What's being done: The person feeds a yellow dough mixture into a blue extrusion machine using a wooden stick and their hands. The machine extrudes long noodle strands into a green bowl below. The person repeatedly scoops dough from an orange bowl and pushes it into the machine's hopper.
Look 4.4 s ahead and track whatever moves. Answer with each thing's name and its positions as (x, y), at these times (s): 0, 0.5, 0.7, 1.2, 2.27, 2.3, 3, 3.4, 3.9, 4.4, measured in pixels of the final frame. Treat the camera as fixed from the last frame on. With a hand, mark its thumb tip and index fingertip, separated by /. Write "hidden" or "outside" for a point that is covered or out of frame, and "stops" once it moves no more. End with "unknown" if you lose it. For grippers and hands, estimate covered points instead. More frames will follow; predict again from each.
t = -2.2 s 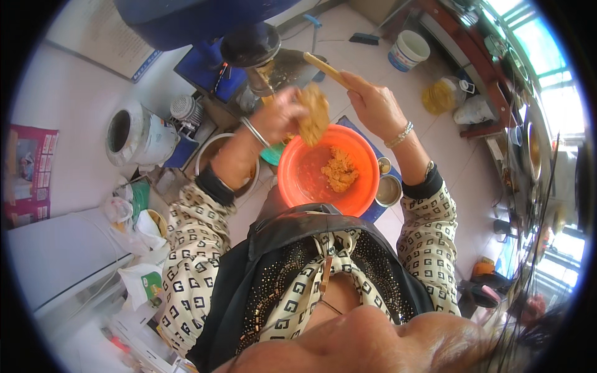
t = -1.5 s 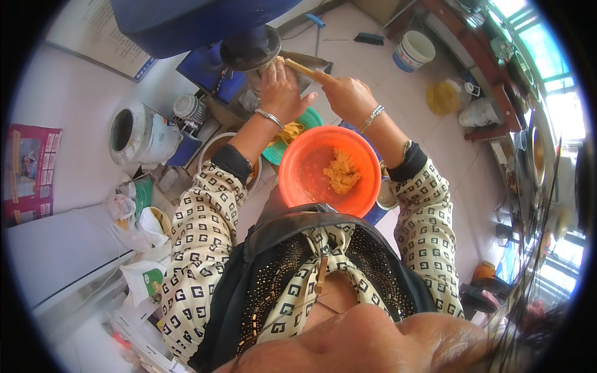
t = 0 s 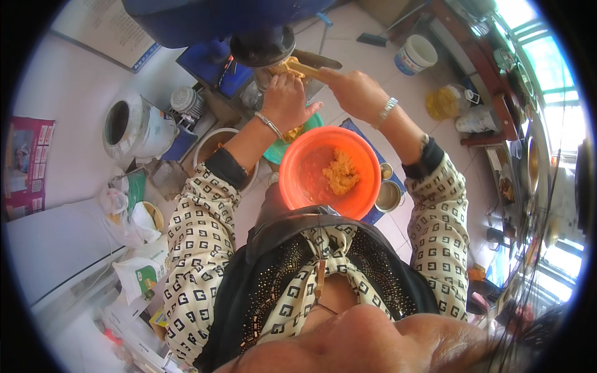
wooden stick: (311, 71) (304, 70) (322, 73) (312, 73) (315, 72) (315, 73) (317, 70) (383, 140) (366, 181) (359, 182)
lump of yellow dough: (285, 68) (294, 62) (294, 67) (298, 66) (308, 66) (306, 65) (319, 68) (265, 41) stops
lump of yellow dough: (341, 172) (341, 172) (341, 172) (341, 172) (341, 172) (341, 172) (341, 172) (341, 172) (325, 183) (304, 184)
left hand: (317, 103)/(300, 84) (316, 102)/(297, 70) (318, 104)/(296, 70) (316, 106)/(299, 76) (315, 98)/(297, 67) (314, 98)/(296, 68) (333, 154)/(333, 133) (329, 174)/(332, 159) (322, 167)/(327, 159) (288, 186)/(279, 178)
right hand: (338, 88)/(328, 74) (316, 86)/(317, 75) (344, 96)/(331, 72) (334, 92)/(327, 78) (326, 93)/(321, 74) (329, 93)/(323, 74) (330, 91)/(326, 79) (391, 162)/(393, 157) (361, 200)/(368, 195) (356, 199)/(362, 196)

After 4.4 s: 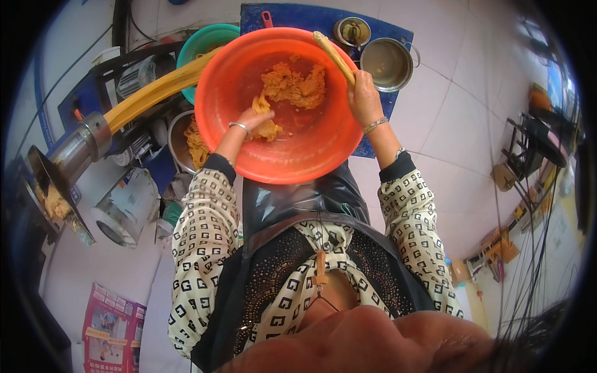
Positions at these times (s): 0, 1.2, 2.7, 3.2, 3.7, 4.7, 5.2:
wooden stick: (338, 60) (328, 58) (306, 93) (285, 67) (291, 74) (108, 146) (109, 134)
lump of yellow dough: (56, 204) (56, 204) (56, 204) (56, 204) (56, 204) (89, 213) (90, 199)
lump of yellow dough: (285, 98) (282, 83) (282, 90) (282, 91) (258, 118) (266, 113) (253, 119)
left hand: (272, 109)/(262, 106) (282, 89)/(269, 87) (283, 60)/(272, 50) (279, 73)/(280, 68) (260, 108)/(265, 100) (275, 92)/(276, 82) (250, 95)/(269, 83)
right hand: (349, 82)/(352, 75) (347, 84)/(349, 74) (313, 110)/(317, 104) (291, 85)/(290, 68) (300, 96)/(298, 79) (138, 139)/(112, 138) (134, 127)/(108, 125)

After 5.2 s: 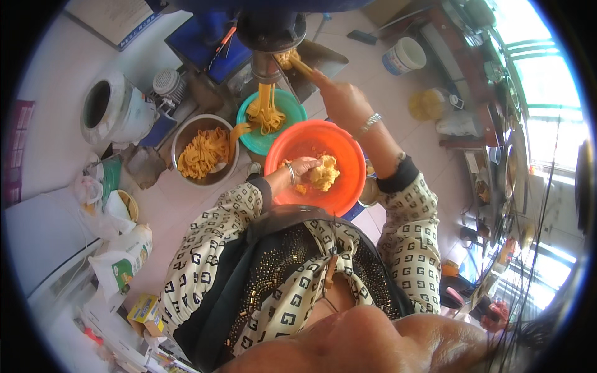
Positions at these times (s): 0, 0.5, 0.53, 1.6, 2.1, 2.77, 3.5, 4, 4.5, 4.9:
lump of yellow dough: (323, 173) (324, 175) (324, 175) (329, 174) (328, 174) (329, 172) (330, 170) (331, 166) (330, 167) (334, 164)
left hand: (321, 160)/(327, 165) (328, 170)/(337, 162) (329, 169)/(337, 161) (328, 157)/(338, 168) (329, 172)/(334, 162) (330, 171)/(338, 169) (332, 168)/(337, 163) (330, 166)/(340, 162) (329, 170)/(336, 157) (333, 159)/(342, 162)
right hand: (332, 100)/(318, 71) (332, 95)/(317, 67) (331, 94)/(318, 66) (325, 99)/(314, 71) (323, 91)/(315, 68) (331, 92)/(321, 67) (325, 89)/(314, 63) (328, 91)/(317, 66) (334, 97)/(323, 72) (333, 96)/(321, 71)

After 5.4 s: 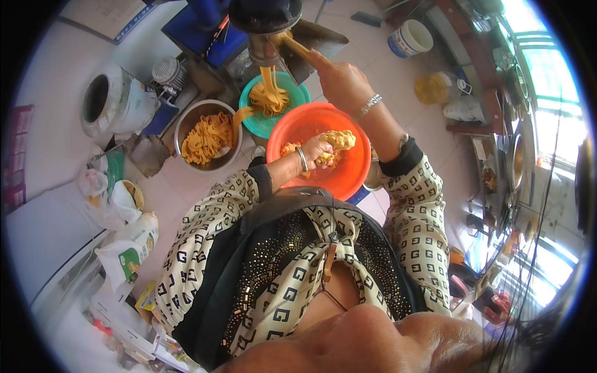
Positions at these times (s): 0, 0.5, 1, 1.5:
wooden stick: (300, 50) (312, 46) (299, 51) (295, 53)
left hand: (331, 151)/(339, 141) (328, 154)/(338, 144) (329, 132)/(343, 143) (321, 135)/(330, 142)

